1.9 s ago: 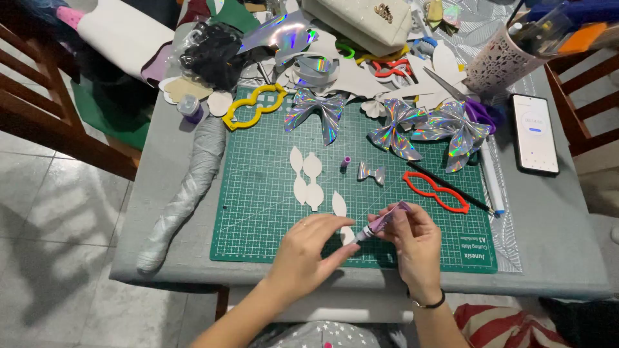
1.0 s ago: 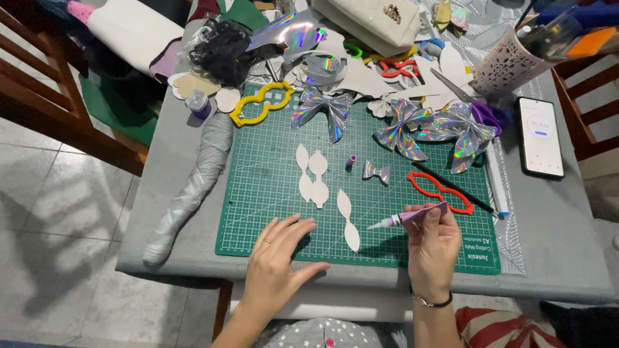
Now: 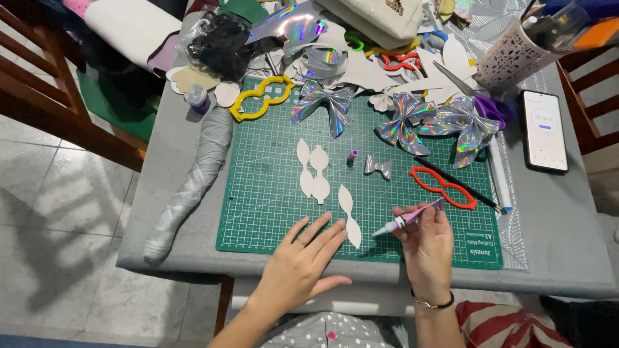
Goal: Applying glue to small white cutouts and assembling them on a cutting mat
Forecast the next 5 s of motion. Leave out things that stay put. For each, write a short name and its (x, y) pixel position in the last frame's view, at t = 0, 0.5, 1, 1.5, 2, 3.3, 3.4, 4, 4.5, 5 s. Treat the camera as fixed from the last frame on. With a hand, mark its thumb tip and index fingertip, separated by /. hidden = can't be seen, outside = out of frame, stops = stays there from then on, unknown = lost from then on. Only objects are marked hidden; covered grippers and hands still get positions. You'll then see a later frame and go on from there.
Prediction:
purple glue tube: (408, 217) (397, 223) (389, 223) (387, 224) (387, 224) (405, 208) stops
white bow cutout with holographic reverse: (349, 217) (347, 214) (347, 213) (347, 213) (347, 213) (351, 238) (351, 241) (353, 239) (348, 239) (347, 239)
left hand: (353, 281)/(345, 232) (355, 284)/(351, 231) (354, 283)/(352, 234) (354, 282)/(352, 234) (353, 282)/(351, 234) (349, 259)/(348, 251) (350, 259)/(349, 252) (353, 260)/(352, 249) (356, 270)/(352, 252) (352, 277)/(349, 252)
right hand: (430, 209)/(419, 209) (405, 221)/(396, 221) (391, 221)/(388, 222) (388, 222)/(384, 224) (387, 223)/(383, 225) (400, 206)/(399, 186) (400, 214)/(407, 191) (364, 261)/(362, 253) (364, 247)/(366, 247) (361, 244)/(364, 245)

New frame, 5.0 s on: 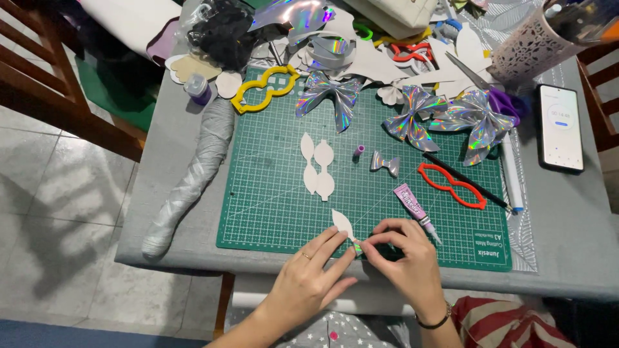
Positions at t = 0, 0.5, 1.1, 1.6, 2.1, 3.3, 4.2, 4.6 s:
purple glue tube: (416, 210) (416, 210) (416, 210) (416, 210) (416, 210) (370, 184) (366, 184) (365, 185)
left hand: (356, 277)/(353, 252) (358, 291)/(355, 256) (356, 289)/(360, 252) (360, 291)/(360, 254) (362, 294)/(359, 262) (361, 303)/(374, 262) stops
right hand: (365, 243)/(369, 244) (364, 243)/(368, 248) (363, 244)/(369, 247) (364, 243)/(370, 248) (377, 244)/(378, 237) (380, 180)/(376, 173) (365, 185)/(361, 187) (364, 186)/(358, 187)

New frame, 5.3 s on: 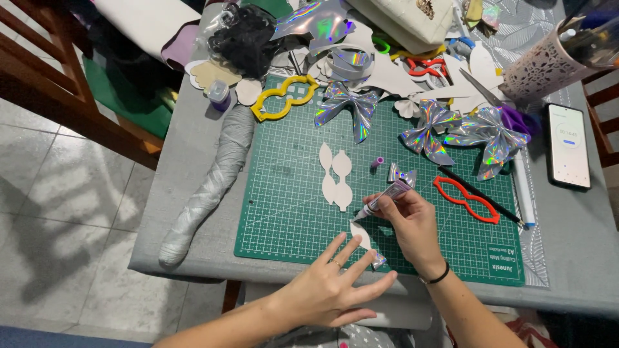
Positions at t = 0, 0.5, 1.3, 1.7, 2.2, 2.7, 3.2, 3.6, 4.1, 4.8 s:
purple glue tube: (384, 197) (385, 197) (426, 217) (433, 219) stops
white bow cutout with holographic reverse: (368, 247) (368, 248) (368, 248) (369, 249) (379, 244) (379, 242) (380, 242) (378, 242) (369, 254) (368, 248)
left hand: (378, 318)/(393, 278) (378, 318)/(393, 278) (379, 320)/(388, 274) (381, 318)/(384, 270) (360, 307)/(380, 262) (356, 305)/(368, 263) (353, 294)/(367, 263) (383, 277)/(374, 265) (369, 264)/(365, 262) (351, 280)/(368, 252)
right hand: (381, 198)/(374, 199) (384, 198)/(380, 199) (423, 227)/(432, 205) (389, 268)/(389, 259) (373, 273)/(382, 273) (388, 257)/(381, 251) (394, 260)/(374, 251) (396, 260)/(375, 253) (395, 265)/(375, 257) (392, 263)/(371, 253)

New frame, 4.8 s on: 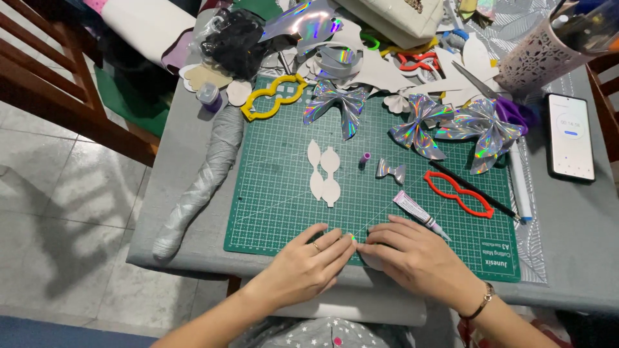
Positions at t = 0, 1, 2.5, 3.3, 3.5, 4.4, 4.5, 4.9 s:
white bow cutout with holographic reverse: (355, 242) (363, 252) stops
left hand: (339, 274)/(354, 245) (339, 282)/(358, 245) (355, 274)/(356, 246) (331, 285)/(354, 248) stops
right hand: (378, 256)/(357, 246) (374, 274)/(380, 255) (379, 255)/(372, 259) (366, 253)/(372, 255) stops

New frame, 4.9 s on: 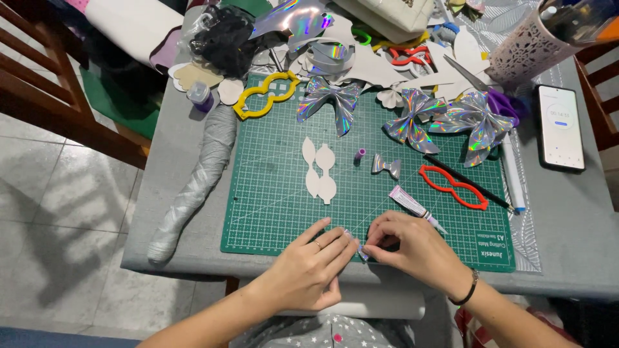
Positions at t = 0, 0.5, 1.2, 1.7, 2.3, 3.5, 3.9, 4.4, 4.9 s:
left hand: (334, 280)/(357, 242) (341, 285)/(358, 246) (341, 279)/(357, 244) (342, 277)/(357, 246) (369, 303)/(357, 246) (366, 292)/(357, 247) (366, 291)/(357, 248) (363, 290)/(354, 250) (359, 288)/(355, 249)
right hand: (366, 249)/(373, 250) (367, 249)/(370, 244) (360, 265)/(370, 246) (353, 270)/(368, 242) (348, 289)/(360, 242) (349, 292)/(357, 247) (352, 295)/(358, 247) (352, 298)/(357, 246) (350, 293)/(356, 247)

